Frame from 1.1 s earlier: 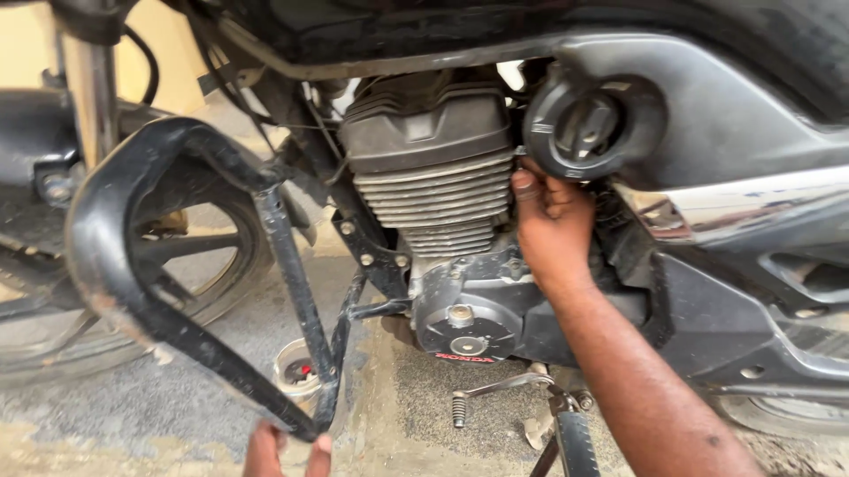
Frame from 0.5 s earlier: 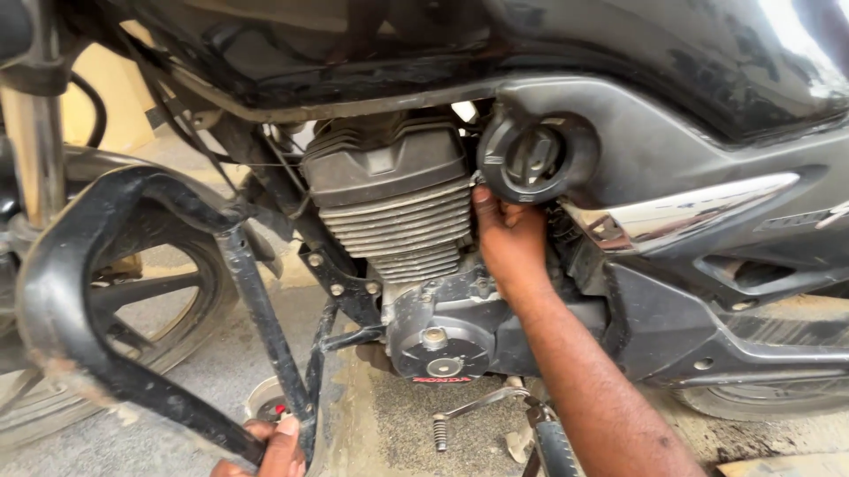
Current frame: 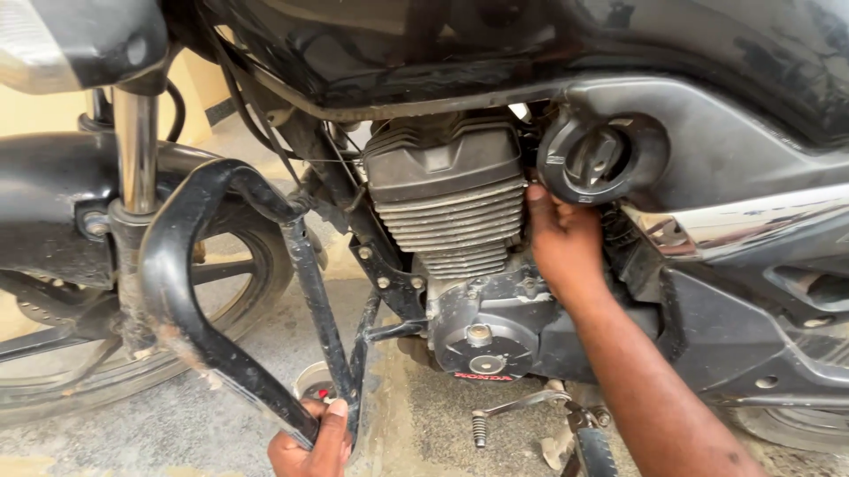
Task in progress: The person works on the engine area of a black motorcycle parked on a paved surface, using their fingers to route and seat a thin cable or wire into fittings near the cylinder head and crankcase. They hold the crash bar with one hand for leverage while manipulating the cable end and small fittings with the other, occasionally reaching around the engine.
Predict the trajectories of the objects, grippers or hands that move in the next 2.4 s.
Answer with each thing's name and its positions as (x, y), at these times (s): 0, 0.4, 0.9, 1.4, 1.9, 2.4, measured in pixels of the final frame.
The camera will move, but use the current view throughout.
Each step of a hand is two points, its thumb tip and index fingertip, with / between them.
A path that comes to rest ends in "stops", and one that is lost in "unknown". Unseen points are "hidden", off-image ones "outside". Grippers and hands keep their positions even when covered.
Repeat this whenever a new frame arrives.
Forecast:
thin black cable with metal end: hidden (561, 209) (589, 242) (588, 252) stops
right hand: (535, 191)/(532, 181) (556, 210)/(564, 201) (608, 257)/(620, 251) (591, 283)/(609, 281) (594, 283)/(606, 280) (586, 291)/(605, 286)

